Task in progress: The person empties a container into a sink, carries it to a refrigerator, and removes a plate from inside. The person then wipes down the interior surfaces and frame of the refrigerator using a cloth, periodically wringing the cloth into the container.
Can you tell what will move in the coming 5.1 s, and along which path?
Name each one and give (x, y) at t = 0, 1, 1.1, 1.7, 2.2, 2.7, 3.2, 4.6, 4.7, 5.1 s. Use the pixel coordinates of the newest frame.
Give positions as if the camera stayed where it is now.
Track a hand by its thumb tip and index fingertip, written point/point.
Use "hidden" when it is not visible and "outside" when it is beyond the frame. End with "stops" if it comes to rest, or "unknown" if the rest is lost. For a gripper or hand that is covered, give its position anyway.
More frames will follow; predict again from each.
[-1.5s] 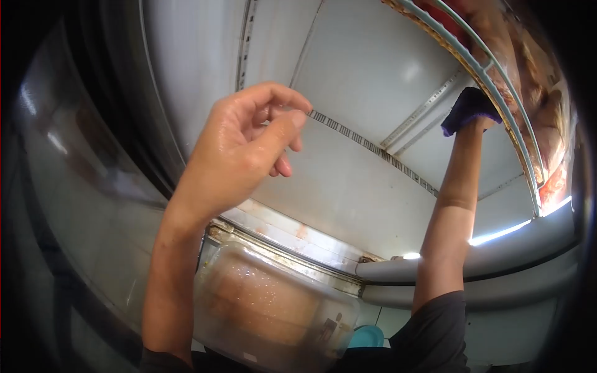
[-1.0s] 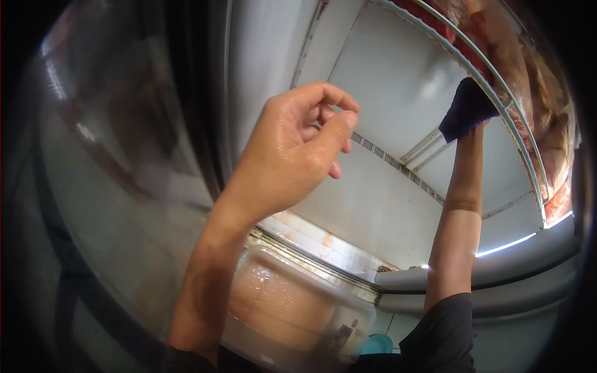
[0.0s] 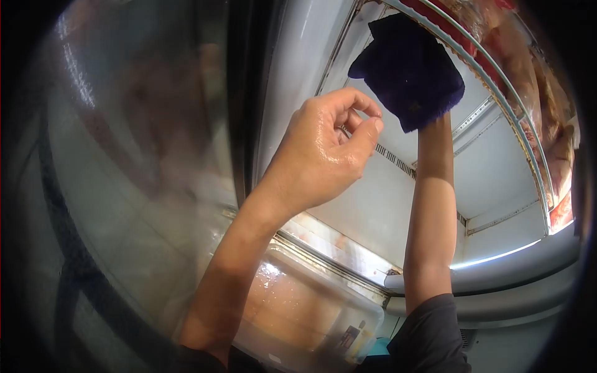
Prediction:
purple cloth: (409, 71) (375, 193) (367, 185) (321, 188) (323, 188) (327, 210) (333, 205) hidden hidden (291, 286)
left hand: (380, 125)/(382, 122) (355, 144)/(355, 145) (345, 145)/(347, 147) (325, 174)/(331, 164) (303, 184)/(300, 181) (306, 206)/(306, 195) (342, 205)/(324, 203) (314, 312)/(314, 308) (318, 309)/(317, 304) (308, 310)/(303, 306)
right hand: (407, 45)/(407, 42) (372, 184)/(373, 185) (362, 177)/(363, 178) (324, 186)/(322, 170) (342, 202)/(343, 193) (345, 229)/(344, 229) (336, 221)/(328, 216) (304, 275)/(294, 284) (303, 276)/(295, 285) (295, 261)/(287, 269)

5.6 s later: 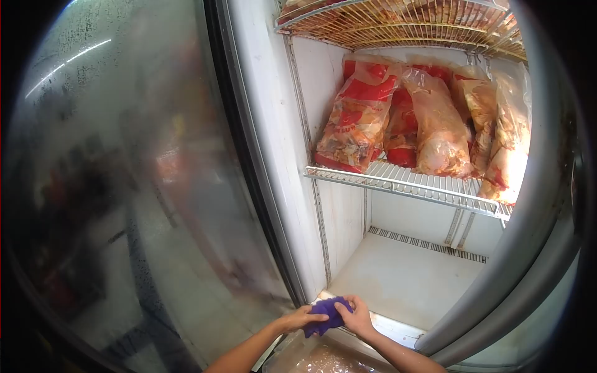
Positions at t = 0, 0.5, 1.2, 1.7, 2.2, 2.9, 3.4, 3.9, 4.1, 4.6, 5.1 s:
purple cloth: (326, 315) (334, 299) (376, 265) (393, 295) (402, 293) (370, 276) (361, 295) (359, 294) (362, 291) (367, 289) (348, 329)
left hand: (329, 317)/(328, 319) (324, 299)/(323, 297) (348, 255)/(347, 259) (348, 279)/(348, 279) (398, 293)/(405, 288) (352, 275)/(354, 273) (344, 286)/(351, 280) (348, 289)/(349, 285) (356, 289)/(355, 287) (361, 277)/(362, 283) (353, 342)/(356, 343)
right hand: (339, 304)/(341, 301) (356, 284)/(355, 280) (399, 259)/(401, 257) (386, 301)/(405, 297) (403, 307)/(406, 301) (384, 283)/(381, 281) (380, 303)/(375, 298) (373, 306)/(370, 301) (366, 301)/(364, 300) (372, 279)/(367, 288) (347, 324)/(349, 315)

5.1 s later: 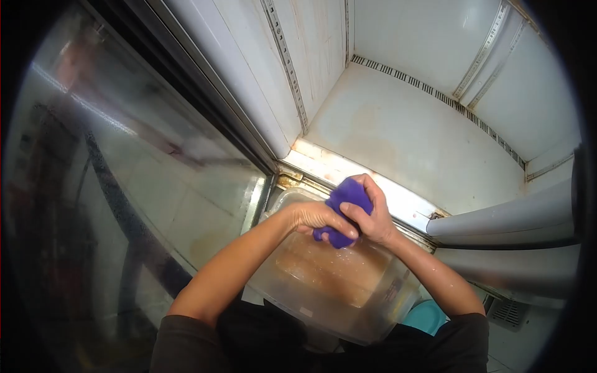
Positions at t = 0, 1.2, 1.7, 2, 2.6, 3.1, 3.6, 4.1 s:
purple cloth: (346, 209) (348, 194) (318, 144) (388, 178) (434, 178) (396, 173) (370, 133) (348, 59)
left hand: (356, 234)/(359, 231) (357, 194)/(347, 195) (325, 157)/(316, 147) (385, 191)/(385, 184) (431, 186)/(428, 183) (380, 175)/(390, 167) (367, 126)/(363, 118) (300, 59)/(302, 53)
right hand: (344, 203)/(345, 185) (365, 181)/(367, 176) (343, 271)/(344, 263) (336, 286)/(337, 280) (340, 276)/(340, 269) (353, 260)/(352, 249) (379, 131)/(381, 134) (361, 44)/(352, 44)

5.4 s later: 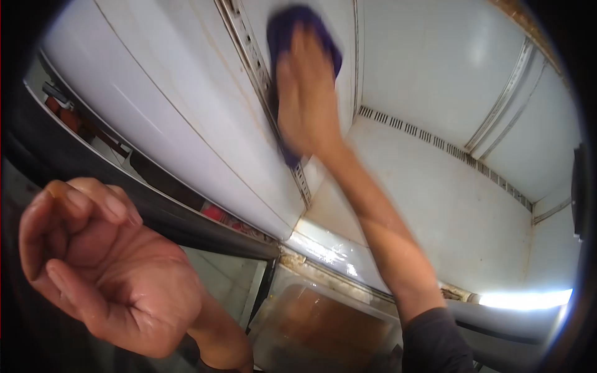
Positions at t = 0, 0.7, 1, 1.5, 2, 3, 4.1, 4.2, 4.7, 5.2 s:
purple cloth: (301, 51) (352, 99) (350, 108) (348, 26) (303, 22) (315, 154) (323, 179) (326, 162) (342, 141) (339, 123)
left hand: (52, 283)/(42, 196) (71, 298)/(63, 196) (81, 317)/(54, 209) (65, 294)/(59, 196) (82, 319)/(65, 191) (93, 321)/(78, 174) (333, 181)/(339, 162) (340, 160)/(344, 141) (339, 147)/(348, 127) (355, 134)/(355, 115)
right hand: (283, 73)/(288, 51) (348, 91)/(354, 86) (351, 98)/(354, 93) outside (307, 1)/outside (320, 140)/(318, 139) (347, 201)/(351, 187) (355, 238)/(363, 208) (366, 365)/(372, 341) (378, 371)/(382, 348)

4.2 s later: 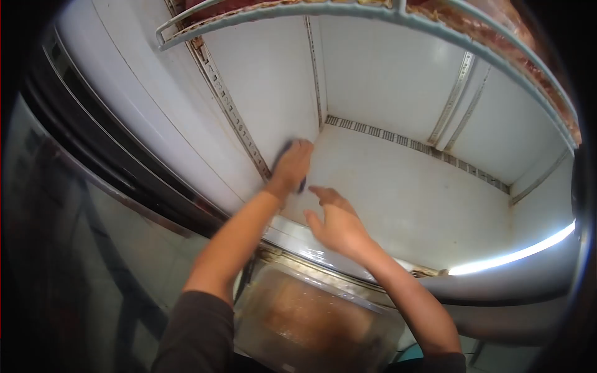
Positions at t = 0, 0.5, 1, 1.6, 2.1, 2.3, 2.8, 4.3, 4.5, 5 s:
purple cloth: (291, 164) (306, 146) (305, 131) (302, 107) (299, 126) (282, 127) (247, 159) (337, 210) (343, 171) (339, 173)
left hand: (302, 161)/(305, 145) (303, 151)/(310, 134) (318, 140)/(318, 123) (314, 110)/(312, 97) (312, 131)/(309, 115) (305, 137)/(300, 122) (253, 180)/(237, 143) (330, 210)/(328, 198) (322, 174)/(327, 165) (313, 176)/(315, 174)
right hand: (309, 216)/(316, 193) (339, 337)/(341, 313) (352, 344)/(353, 320) (358, 352)/(358, 327) (353, 358)/(355, 335) (349, 366)/(351, 344) outside/(345, 357) (356, 198)/(350, 189) (377, 174)/(364, 164) (369, 191)/(366, 191)

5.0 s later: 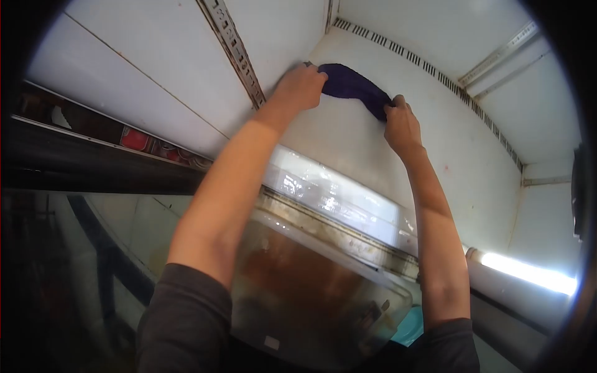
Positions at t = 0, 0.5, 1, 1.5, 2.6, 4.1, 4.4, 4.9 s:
purple cloth: (354, 87) (340, 138) (354, 145) (367, 153) hidden (491, 316) (438, 280) (432, 192)
left hand: (315, 84)/(319, 83) (296, 131)/(299, 123) (344, 140)/(336, 130) (370, 124)/(369, 136) (329, 318)/(324, 302) (474, 341)/(483, 338) (430, 286)/(430, 279) (434, 189)/(421, 176)
right hand: (392, 118)/(388, 117) (376, 175)/(375, 168) (365, 170)/(350, 161) (395, 138)/(392, 141) (329, 264)/(320, 275) outside outside (454, 172)/(449, 161)

